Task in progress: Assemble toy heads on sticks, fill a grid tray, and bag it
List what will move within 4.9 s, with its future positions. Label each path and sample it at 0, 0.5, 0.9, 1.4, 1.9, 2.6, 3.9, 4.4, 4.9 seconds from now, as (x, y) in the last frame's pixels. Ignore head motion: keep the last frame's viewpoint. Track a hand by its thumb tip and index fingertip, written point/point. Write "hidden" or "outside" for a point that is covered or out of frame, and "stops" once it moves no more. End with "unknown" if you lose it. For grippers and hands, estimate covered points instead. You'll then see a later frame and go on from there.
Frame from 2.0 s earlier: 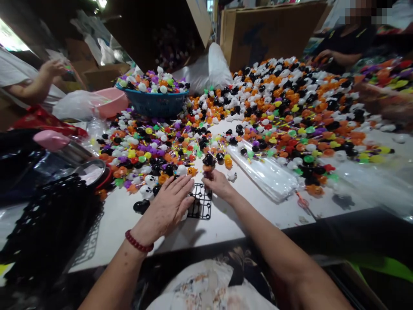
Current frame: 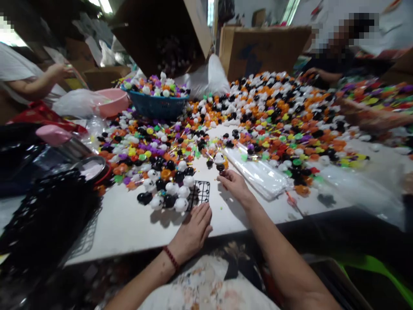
white skull toy on a stick: (219, 160) (198, 200) (194, 202) (196, 206) (193, 201) stops
orange pumpkin toy on a stick: (226, 164) (226, 164) (226, 164) (226, 164) (226, 164) (224, 163) (210, 184) (197, 184) (194, 186)
left hand: (209, 229)/(213, 213) (196, 228)/(199, 215) (195, 228)/(197, 215) (196, 227)/(200, 215) (195, 225)/(200, 212) (197, 222)/(196, 208) stops
right hand: (220, 177)/(220, 179) (197, 209)/(197, 210) (196, 211)/(198, 214) (200, 211)/(199, 213) (240, 167)/(237, 164) (229, 164)/(225, 157) (200, 191)/(203, 189) (196, 195)/(193, 194) (195, 195)/(193, 194)

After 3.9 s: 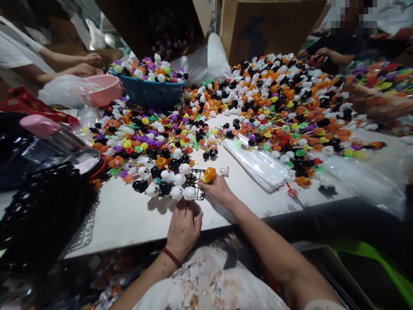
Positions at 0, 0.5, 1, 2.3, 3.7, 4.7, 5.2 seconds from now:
orange pumpkin toy on a stick: (209, 176) (195, 175) (191, 175) (199, 178) stops
black head toy on a stick: (213, 154) (213, 154) (213, 154) (203, 164) hidden (190, 159) (190, 159)
white ghost toy head: (224, 171) (224, 171) (224, 171) (224, 171) (224, 171) (221, 181) (219, 185)
left hand: (199, 213)/(195, 198) (199, 213)/(195, 199) (198, 214)/(195, 200) (198, 214)/(195, 202) (194, 218)/(204, 202) (221, 197)/(226, 184) (222, 186)/(217, 182)
right hand: (199, 182)/(202, 180) (194, 186)/(192, 185) (194, 187)/(191, 185) (196, 178)/(195, 176) unknown

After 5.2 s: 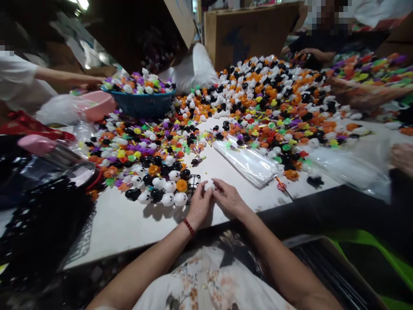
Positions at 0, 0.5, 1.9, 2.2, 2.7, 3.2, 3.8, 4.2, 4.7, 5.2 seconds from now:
white ghost toy head: (209, 186) (204, 203) (196, 203) (198, 204) (196, 204) (199, 207) (202, 208) (198, 205) (211, 202) (215, 199)
dark purple toy stick: (197, 161) (197, 161) (197, 161) (197, 161) (196, 177) (200, 208) (200, 206) (198, 205) (223, 206) (219, 218)
left hand: (211, 187)/(207, 183) (209, 205)/(208, 201) (201, 198)/(203, 198) (200, 197)/(203, 198) (197, 197)/(202, 197) (198, 197)/(204, 200) (202, 197)/(205, 205) (198, 195)/(203, 203) (205, 202)/(205, 193) (197, 219)/(196, 205)
right hand: (214, 190)/(213, 181) (208, 189)/(203, 176) (202, 156)/(200, 152) (207, 170)/(207, 164) (206, 178)/(202, 173) (212, 207)/(208, 197) (215, 208)/(211, 204) (208, 210)/(203, 205) (229, 202)/(224, 198) (215, 205)/(211, 205)

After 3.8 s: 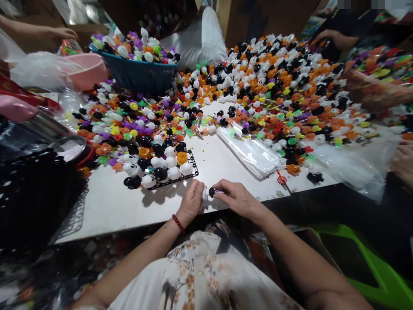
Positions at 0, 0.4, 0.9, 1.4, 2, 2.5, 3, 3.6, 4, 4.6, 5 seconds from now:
black plastic grid tray: (167, 167) (167, 167) (167, 167) (163, 175) (157, 181) (162, 181) (163, 179) (160, 178) (157, 180) (160, 178) (159, 173)
white ghost toy head: (206, 194) (203, 191) (220, 189) (228, 187) (198, 170) (186, 160) (184, 162) hidden hidden (167, 154) (167, 154)
dark purple toy stick: (215, 192) (210, 191) (240, 194) (240, 208) (197, 180) (186, 171) (185, 170) hidden hidden hidden hidden
black head toy with orange collar: hidden hidden hidden hidden hidden hidden hidden hidden hidden (194, 135) (206, 153)
left hand: (202, 183)/(204, 191) (199, 181)/(203, 189) (205, 188)/(205, 179) (194, 204)/(195, 191) (178, 227)/(187, 210) (179, 174)/(187, 171) (176, 169)/(182, 169) (182, 176)/(192, 161) (183, 175)/(191, 160) (180, 212)/(185, 197) (197, 199)/(191, 184)
right hand: (215, 194)/(211, 191) (208, 196)/(203, 191) (229, 190)/(225, 186) (216, 192)/(211, 192) (191, 173)/(193, 170) (186, 168)/(183, 165) (186, 170)/(184, 169) (182, 174)/(180, 170) (183, 172)/(179, 168) (195, 138)/(196, 137) (193, 170)/(196, 169)

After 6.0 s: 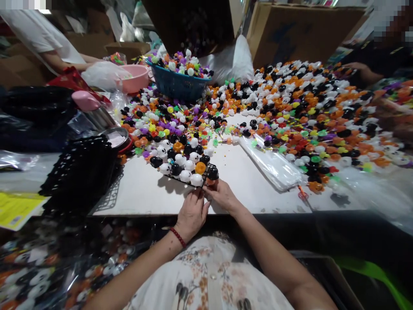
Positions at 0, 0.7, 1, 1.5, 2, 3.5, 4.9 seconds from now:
left hand: (208, 203)/(207, 191) (208, 203)/(207, 190) (209, 203)/(209, 191) (209, 201)/(210, 191) (206, 200)/(208, 184) stops
right hand: (204, 187)/(204, 185) (205, 188)/(208, 189) (205, 186)/(208, 187) (209, 183)/(208, 182) (213, 170)/(211, 167) (213, 172)/(213, 167) unknown

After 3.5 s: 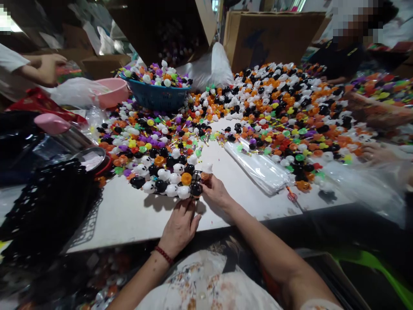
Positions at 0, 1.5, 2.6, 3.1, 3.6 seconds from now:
white head toy on a stick: (207, 171) hidden (195, 183) stops
black head toy with green collar: hidden hidden (212, 156) (217, 170) (218, 173)
left hand: (198, 215)/(199, 198) (195, 216)/(196, 199) (193, 215)/(194, 201) (194, 215)/(197, 200) (193, 217)/(196, 207)

